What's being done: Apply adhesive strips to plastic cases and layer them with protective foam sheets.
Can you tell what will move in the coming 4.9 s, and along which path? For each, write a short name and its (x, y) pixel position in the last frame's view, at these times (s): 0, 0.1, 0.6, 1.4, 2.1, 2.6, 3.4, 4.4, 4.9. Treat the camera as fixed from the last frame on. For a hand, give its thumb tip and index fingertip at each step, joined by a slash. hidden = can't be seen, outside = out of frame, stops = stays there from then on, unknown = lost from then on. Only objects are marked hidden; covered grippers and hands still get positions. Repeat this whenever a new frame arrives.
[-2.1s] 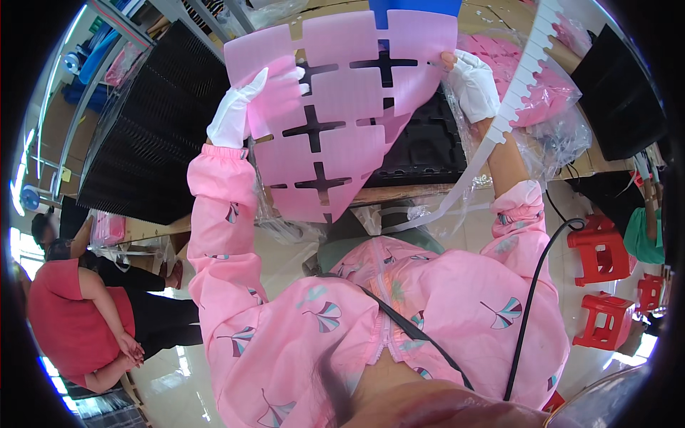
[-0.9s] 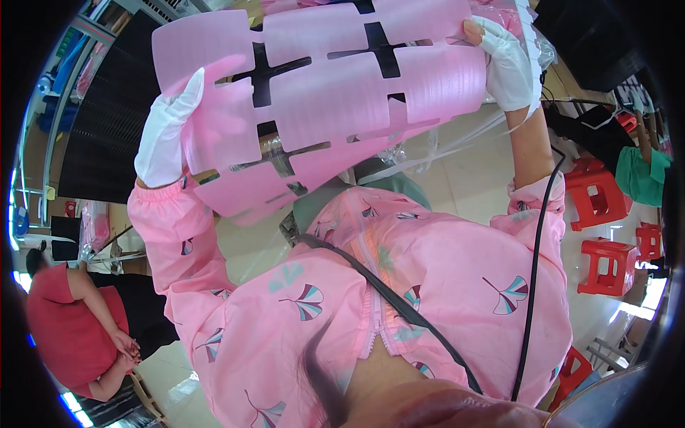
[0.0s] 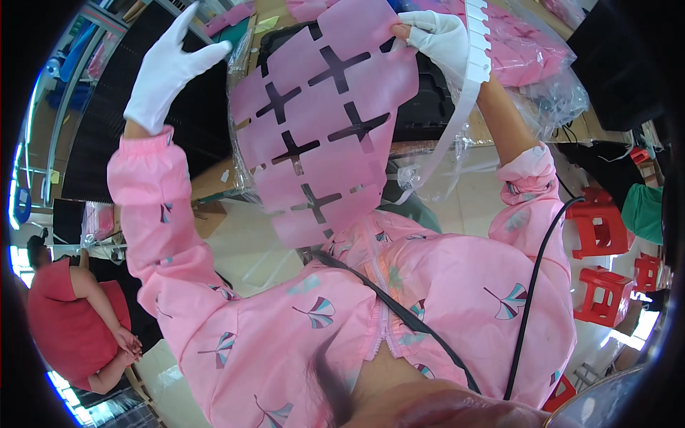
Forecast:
pink foam sheet with cross cutouts: (319, 123) (318, 119) (301, 121) (334, 137) (337, 100) (338, 80) (344, 81) stops
left hand: (224, 33)/(208, 5) (304, 26)/outside (239, 20)/(244, 14) (257, 54)/(258, 53) (269, 55)/(271, 58) (275, 54)/(271, 53) (282, 56)/(272, 46) (265, 55)/(255, 41) (310, 63)/(296, 48)
right hand: (394, 32)/(389, 24) (386, 25)/(381, 21) (400, 50)/(359, 79) (460, 76)/(419, 82) (419, 37)/(422, 22) (401, 22)/(401, 8) (406, 19)/(404, 9) (415, 32)/(414, 22) (391, 51)/(399, 40)

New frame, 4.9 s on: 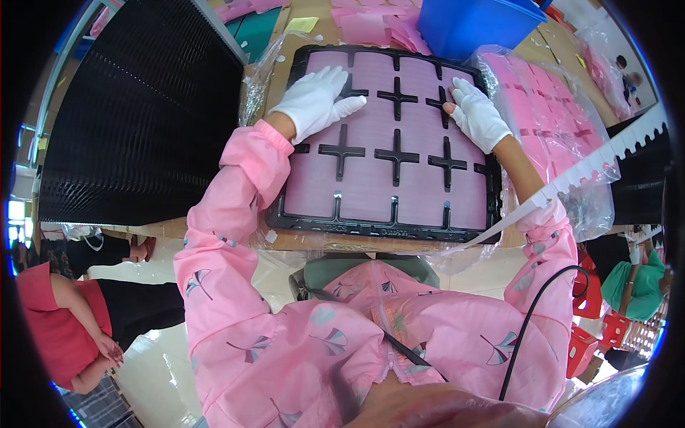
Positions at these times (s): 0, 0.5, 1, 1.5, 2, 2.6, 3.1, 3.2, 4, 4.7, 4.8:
left hand: (359, 101)/(341, 71) (362, 89)/(339, 53) (364, 97)/(339, 61) (360, 99)/(335, 58) (357, 91)/(330, 57) (376, 77)/(335, 49) (329, 247)/(313, 176) (330, 246)/(315, 175) (331, 252)/(328, 181) (332, 151)/(323, 100) (347, 117)/(327, 77)
right hand: (446, 106)/(455, 92) (439, 97)/(453, 82) (430, 98)/(444, 85) (437, 101)/(451, 87) (441, 90)/(456, 87) (443, 79)/(458, 86) (461, 241)/(466, 207) (457, 237)/(463, 202) (461, 238)/(456, 208) (467, 160)/(464, 136) (453, 120)/(458, 101)

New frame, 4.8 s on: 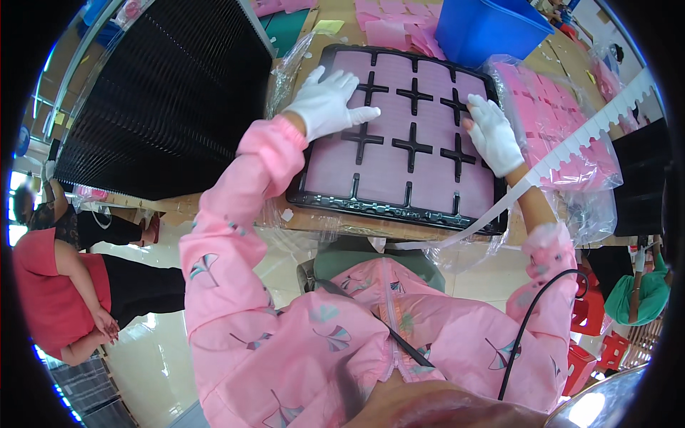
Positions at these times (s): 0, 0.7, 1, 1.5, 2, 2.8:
left hand: (370, 112)/(353, 76) (376, 94)/(345, 60) (382, 91)/(347, 61) (376, 98)/(346, 68) (417, 227)/(429, 192) (412, 182)/(427, 176)
right hand: (467, 123)/(471, 105) (458, 96)/(470, 96) (454, 94)/(468, 95) (458, 104)/(470, 100) (490, 181)/(497, 174) (518, 176)/(515, 163)

